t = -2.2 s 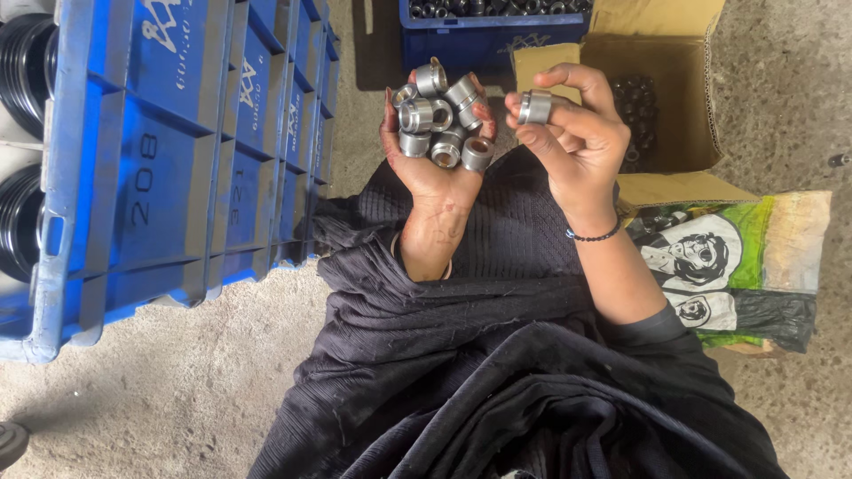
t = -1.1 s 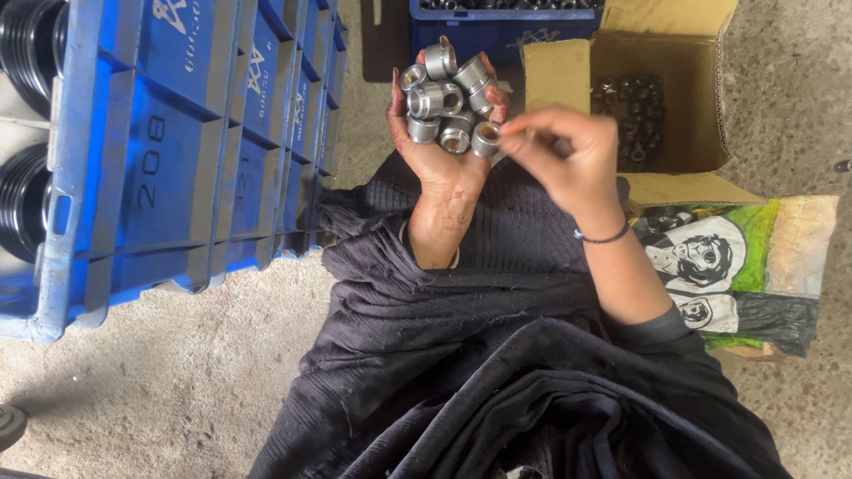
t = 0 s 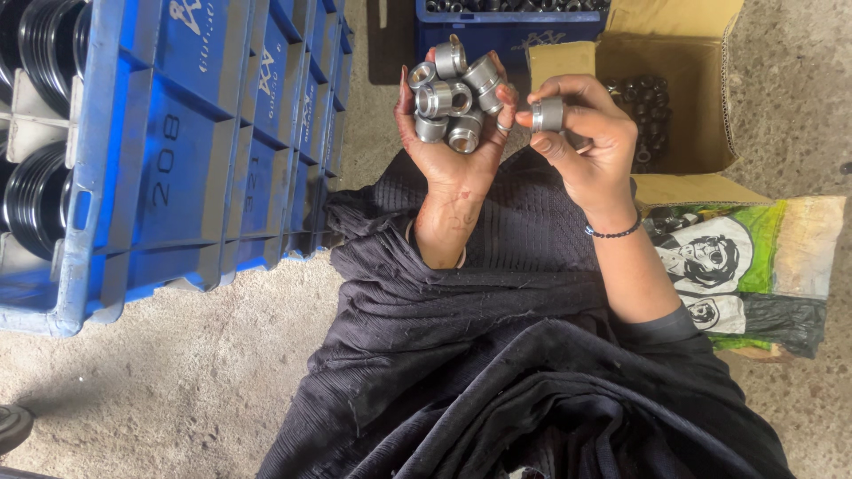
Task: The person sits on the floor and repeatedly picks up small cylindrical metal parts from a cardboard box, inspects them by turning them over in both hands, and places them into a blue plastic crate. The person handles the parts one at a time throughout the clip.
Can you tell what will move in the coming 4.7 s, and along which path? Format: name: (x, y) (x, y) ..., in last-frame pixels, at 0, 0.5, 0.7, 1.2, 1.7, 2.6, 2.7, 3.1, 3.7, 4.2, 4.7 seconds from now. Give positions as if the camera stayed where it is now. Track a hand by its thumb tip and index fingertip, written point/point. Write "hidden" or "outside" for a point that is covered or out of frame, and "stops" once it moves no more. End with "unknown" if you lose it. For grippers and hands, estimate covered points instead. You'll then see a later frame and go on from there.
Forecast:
handful of cylindrical metal parts: (451, 100) (451, 99) (451, 98) (453, 97) (466, 98) (481, 108) (480, 108) (478, 107) (471, 106) stops
cylindrical steel bushing: (579, 140) (577, 144) (577, 142) (579, 138) (596, 138) (571, 145) (570, 145) hidden hidden hidden hidden
cylindrical steel bushing: (547, 114) (546, 116) (552, 113) (558, 108) (576, 111) hidden hidden hidden hidden hidden hidden
cylindrical steel bushing: hidden hidden hidden hidden (500, 76) (525, 95) (529, 96) (538, 110) (598, 92) (590, 88) (576, 91)
cylindrical steel bushing: (450, 59) (451, 60) (449, 59) (450, 58) (469, 56) (498, 69) (499, 69) (493, 69) (477, 65) stops
left hand: (402, 83)/(434, 53) (402, 82)/(436, 54) (401, 83)/(433, 56) (401, 81)/(433, 55) (412, 77)/(452, 55) (439, 84)/(484, 57) (438, 83)/(483, 55) (437, 85)/(476, 57) (424, 80)/(462, 58) stops
right hand: (527, 140)/(526, 111) (529, 146)/(525, 111) (532, 138)/(529, 109) (538, 133)/(530, 103) (547, 134)/(557, 107) (516, 116)/(532, 98) (516, 115)/(539, 104) (518, 125)/(553, 118) (585, 115)/(583, 99) (577, 102)/(571, 83) (552, 116)/(554, 86)

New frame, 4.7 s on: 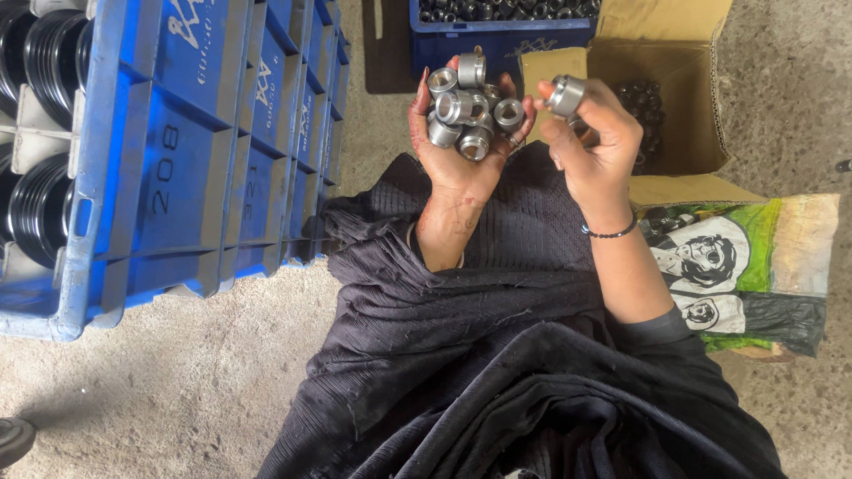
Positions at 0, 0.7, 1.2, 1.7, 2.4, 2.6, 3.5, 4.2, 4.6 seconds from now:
cylindrical steel bushing: hidden hidden hidden (598, 129) (596, 125) (616, 96) hidden hidden hidden
cylindrical steel bushing: (566, 96) (575, 97) (568, 104) (579, 96) (576, 90) (592, 72) hidden hidden hidden
cylindrical steel bushing: (471, 69) (468, 71) (470, 72) (471, 73) (469, 73) (469, 73) (476, 56) (545, 70) (552, 89)
left hand: (418, 87)/(456, 63) (419, 88)/(455, 66) (420, 90)/(455, 66) (422, 90)/(457, 69) (420, 90)/(453, 71) (420, 90)/(454, 69) (426, 69)/(461, 50) (432, 84)/(472, 70) (420, 88)/(455, 69)
right hand: (544, 120)/(545, 92) (555, 115)/(549, 89) (557, 123)/(543, 98) (553, 114)/(561, 100) (555, 101)/(562, 94) (589, 70)/(595, 75) unknown

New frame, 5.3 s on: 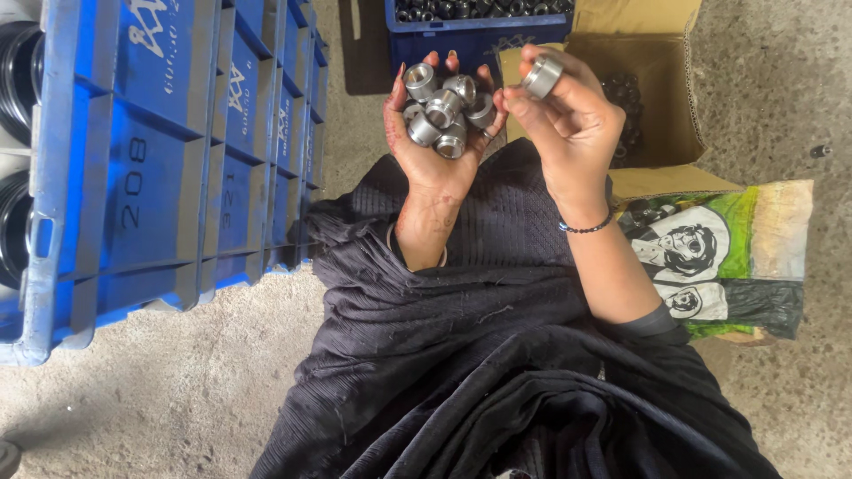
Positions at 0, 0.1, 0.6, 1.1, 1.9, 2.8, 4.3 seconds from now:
cylindrical steel bushing: (542, 77) (543, 74) (539, 78) (538, 91) hidden (553, 112) (570, 115)
cylindrical steel bushing: hidden hidden (482, 110) (476, 104) (492, 105) (514, 90) (570, 88)
cylindrical steel bushing: hidden hidden hidden hidden (469, 92) (481, 108) (476, 107)
left hand: (394, 85)/(430, 59) (393, 86)/(428, 61) (392, 85)/(433, 56) (383, 79)/(420, 64) (390, 85)/(432, 61) (388, 90)/(429, 61) (388, 84)/(423, 76)
right hand: (519, 98)/(520, 74) (529, 94)/(524, 74) (532, 94)/(527, 82) (518, 107)/(583, 78) (482, 128)/(502, 111) (499, 116)/(518, 109) (602, 54)/(569, 71)

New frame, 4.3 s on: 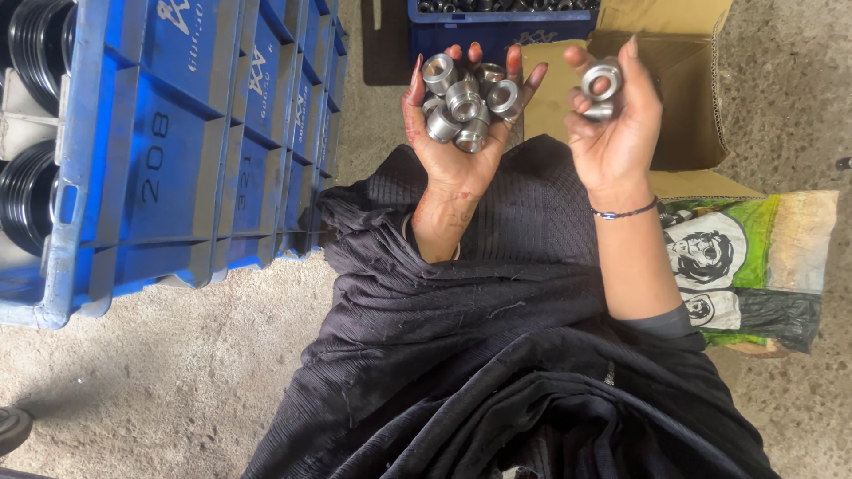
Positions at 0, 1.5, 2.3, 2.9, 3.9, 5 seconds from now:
cylindrical steel bushing: (598, 110) hidden hidden hidden hidden (611, 131)
cylindrical steel bushing: (600, 82) (579, 113) (590, 113) (585, 112) (580, 117) (615, 101)
cylindrical steel bushing: (503, 97) (555, 84) (557, 87) (549, 82) (539, 88) (603, 80)
cylindrical steel bushing: (439, 73) (441, 70) (449, 66) (454, 67) (455, 70) (461, 77)
left hand: (415, 70)/(452, 64) (413, 69)/(455, 57) (420, 68)/(463, 52) (426, 69)/(470, 54) (427, 72)/(471, 57) (437, 70)/(480, 65)
right hand: (636, 49)/(601, 65) (544, 102)/(542, 90) (548, 103)/(542, 89) (526, 103)/(535, 93) (522, 111)/(539, 102) (638, 55)/(620, 69)

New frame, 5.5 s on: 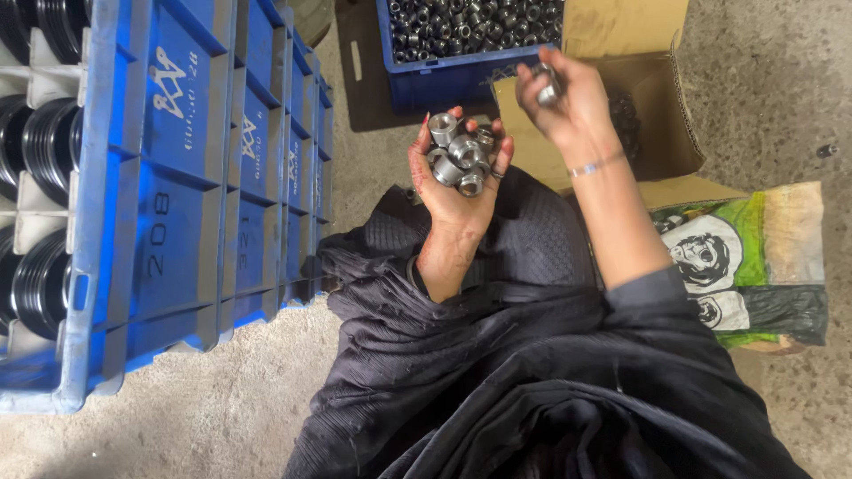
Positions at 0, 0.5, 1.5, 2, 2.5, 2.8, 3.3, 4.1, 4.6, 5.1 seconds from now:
handful of cylindrical metal parts: (461, 152) (468, 144) (463, 162) (462, 167) (449, 165) stops
cylindrical steel bushing: (443, 129) (451, 119) (459, 106) (483, 86) (521, 70) (549, 60) (562, 64) (565, 81) (544, 94) (536, 92)
left hand: (418, 129)/(456, 114) (428, 118)/(465, 105) (420, 119)/(464, 128) (440, 145)/(461, 121) (409, 139)/(439, 123) (398, 138)/(430, 125) (406, 139)/(437, 127) (407, 138)/(437, 136) stops
right hand: (554, 56)/(545, 59) outside (466, 98)/(456, 107) (498, 96)/(483, 82) (534, 77)/(516, 65) (536, 85)/(533, 59) (545, 81)/(544, 53) (535, 97)/(535, 68) (535, 118)/(520, 87) (521, 118)/(515, 87)

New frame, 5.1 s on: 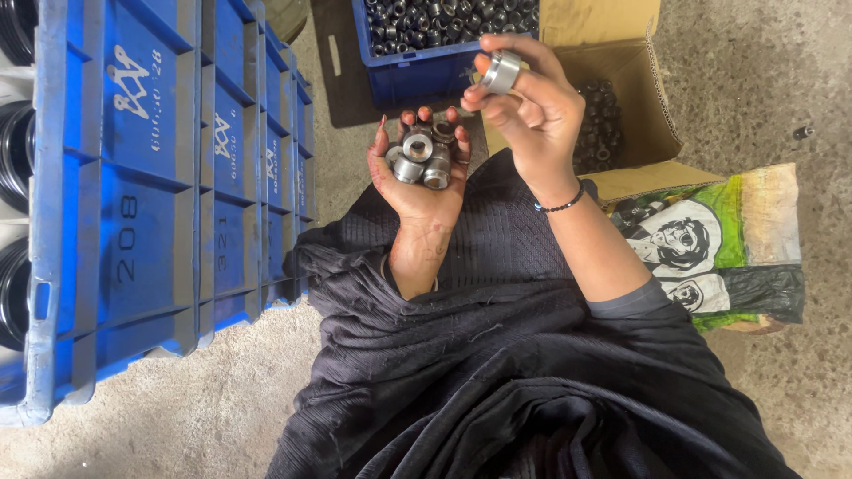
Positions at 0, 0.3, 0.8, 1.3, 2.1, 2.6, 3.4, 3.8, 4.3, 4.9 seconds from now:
cylindrical steel bushing: (501, 73) (511, 81) (507, 112) hidden hidden (500, 131) (515, 133) (505, 130) (510, 127) hidden
cylindrical steel bushing: (443, 132) (442, 130) (437, 118) (430, 117) (483, 90) (483, 107) (495, 101) (482, 104) (481, 103) hidden
left hand: (378, 130)/(408, 124) (377, 129)/(407, 123) (364, 126)/(399, 92) (358, 132)/(398, 84) (359, 125)/(393, 118) (360, 125)/(395, 120) (363, 124)/(396, 120) (366, 124)/(399, 121) (360, 126)/(397, 115) (358, 125)/(398, 95)
right hand: (487, 101)/(480, 70) (491, 109)/(493, 77) (456, 106)/(455, 101) (433, 139)/(432, 131) (464, 117)/(462, 93) (457, 141)/(456, 100) (473, 123)/(471, 98) (462, 128)/(466, 98) (460, 125)/(473, 108) (453, 124)/(449, 126)

